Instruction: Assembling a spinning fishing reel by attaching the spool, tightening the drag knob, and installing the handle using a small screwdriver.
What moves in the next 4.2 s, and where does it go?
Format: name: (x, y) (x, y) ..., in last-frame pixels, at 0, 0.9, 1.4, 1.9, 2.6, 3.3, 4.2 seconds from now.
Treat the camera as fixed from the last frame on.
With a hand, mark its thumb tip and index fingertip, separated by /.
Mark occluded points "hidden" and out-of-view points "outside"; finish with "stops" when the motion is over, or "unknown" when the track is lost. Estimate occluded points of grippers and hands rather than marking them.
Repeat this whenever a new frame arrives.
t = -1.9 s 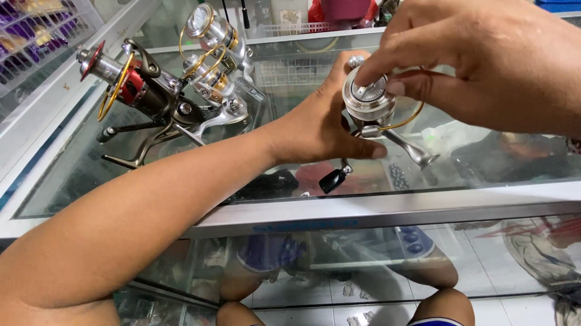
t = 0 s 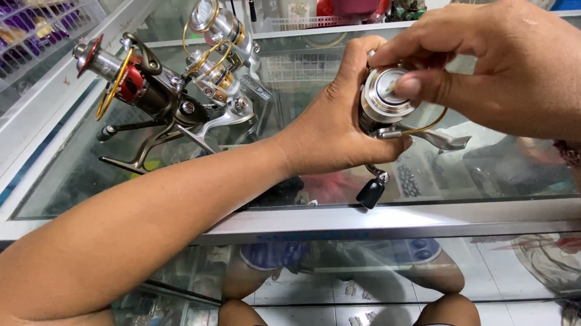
left hand: (405, 140)/(392, 57) (402, 143)/(399, 56) (403, 145)/(399, 57) (400, 143)/(398, 58) (399, 144)/(388, 57) (399, 142)/(382, 69) (391, 144)/(389, 65)
right hand: (384, 88)/(379, 60) (378, 107)/(374, 78) (379, 100)/(371, 73) (393, 82)/(384, 65) (389, 85)/(365, 93) (457, 58)/(376, 34) (439, 81)/(369, 75)

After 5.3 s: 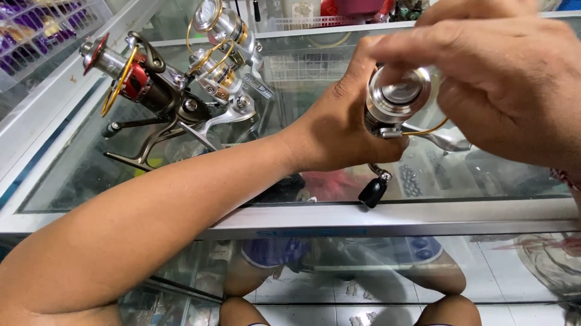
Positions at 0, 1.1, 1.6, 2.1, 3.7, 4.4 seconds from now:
silver spinning reel with gold bail: (389, 124) (388, 122) (389, 122) (390, 120) (396, 111) (391, 117)
left hand: (403, 142)/(402, 51) (403, 143)/(406, 49) (404, 142)/(402, 64) (412, 140)/(407, 58) (401, 135)/(404, 46) (397, 139)/(400, 54)
right hand: (476, 72)/(377, 43) (478, 59)/(397, 31) (475, 83)/(374, 67) (400, 95)/(392, 63) (422, 67)/(429, 70) (426, 73)/(420, 74)

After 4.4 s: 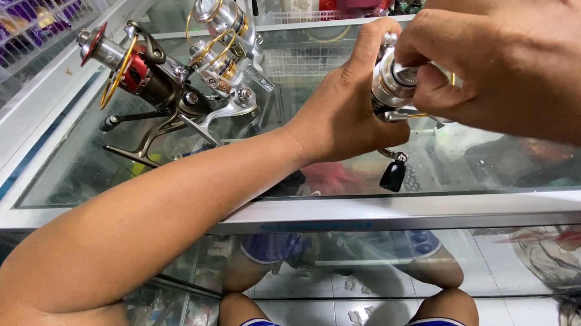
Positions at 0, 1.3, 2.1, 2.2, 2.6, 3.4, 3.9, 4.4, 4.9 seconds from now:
silver spinning reel with gold bail: (392, 107) (390, 110) (392, 107) (393, 107) (395, 108) (400, 110) (407, 111) (397, 112) (391, 109)
silver spool with gold band: (393, 80) (393, 79) (397, 75) (398, 75) (392, 78) (394, 75) (402, 75) (417, 84) (389, 82)
round silver drag knob: (405, 73) (398, 67) (401, 63) (402, 65) (396, 66) (397, 63) (402, 64) (398, 67) (393, 70)
left hand: (398, 129)/(402, 42) (390, 122)/(386, 25) (397, 121)/(401, 36) (398, 121)/(401, 33) (397, 124)/(397, 33) (397, 123)/(400, 36) (414, 128)/outside (407, 78)/(412, 79) (370, 76)/(369, 67)
right hand: (428, 61)/(422, 62) (405, 76)/(400, 61) (425, 58)/(418, 48) (434, 50)/(408, 47) (413, 61)/(401, 74) (458, 59)/(412, 78) (449, 50)/(432, 20) (451, 122)/(429, 112) (441, 149)/(426, 147)

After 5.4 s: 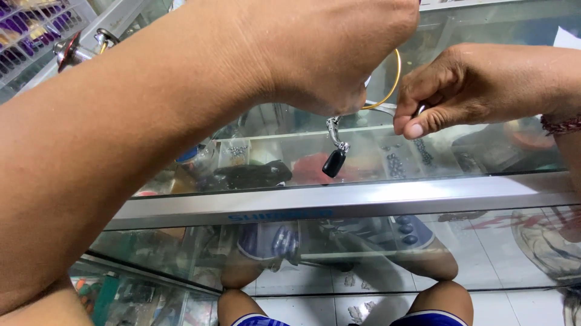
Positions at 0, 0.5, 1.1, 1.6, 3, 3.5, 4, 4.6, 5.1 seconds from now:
silver spinning reel with gold bail: (343, 118) (341, 102) (344, 104) (341, 104) (338, 101) (338, 101) (338, 101) (338, 101) (340, 92)
silver spool with gold band: (353, 77) (346, 77) (351, 80) (349, 80) hidden (338, 92) (338, 92) (340, 67) (343, 39)
round silver drag knob: (354, 66) (347, 67) (352, 67) (349, 68) (403, 68) (407, 82) (409, 88) (411, 101) (411, 101)
left hand: (352, 81)/(336, 55) (315, 48)/(304, 59) (346, 72)/(353, 67) (333, 80)/(339, 72) (395, 86)/(412, 79) (412, 71)/(387, 75) (349, 67)/(371, 4) (331, 95)/(362, 45) (345, 66)/(343, 50)
right hand: (414, 138)/(403, 139) (410, 137)/(406, 141) (414, 137)/(412, 143) (410, 137)/(409, 142) (410, 137)/(379, 125) (406, 78)/(408, 44) (415, 94)/(421, 84) (435, 112)/(412, 87) (408, 136)/(390, 135)

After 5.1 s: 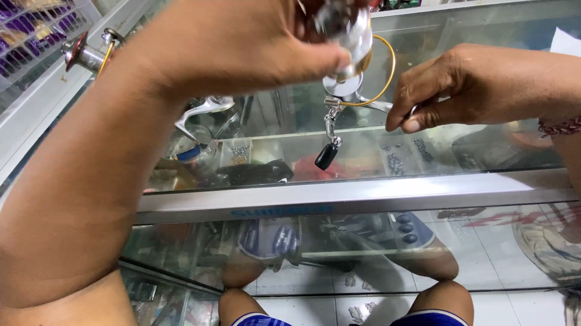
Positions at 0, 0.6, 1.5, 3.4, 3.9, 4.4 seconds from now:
silver spinning reel with gold bail: (343, 89) (353, 84) (359, 90) hidden (424, 46) (403, 63)
silver spool with gold band: (347, 34) (305, 94) (303, 107) stops
small red and silver shaft washer: hidden (352, 69) (350, 70) hidden hidden (353, 119)
left hand: (348, 62)/(347, 47) (313, 100)/(313, 77) (342, 77)/(358, 61) (320, 111)/(328, 121) (363, 117)/(360, 128) unknown
right hand: (410, 133)/(392, 133) (415, 148)/(394, 144) (408, 156)/(388, 150) unknown

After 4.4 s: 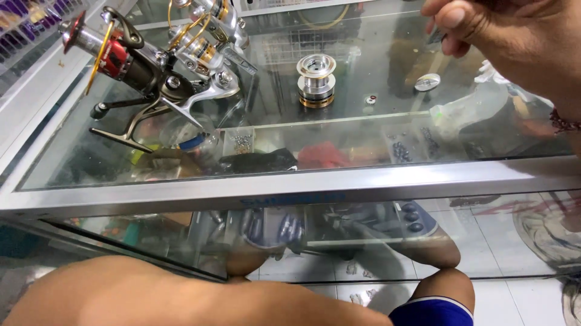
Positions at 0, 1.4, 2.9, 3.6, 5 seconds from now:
silver spinning reel with gold bail: (435, 34) (345, 93) (330, 86) (316, 77) (321, 82)
crumpled white cloth: (490, 73) (490, 73) (518, 41) hidden (515, 28)
right hand: (444, 13)/(434, 15) (504, 65)/(500, 39) (492, 53)/(508, 28) (381, 101)/(373, 94) (384, 94)/(391, 95)

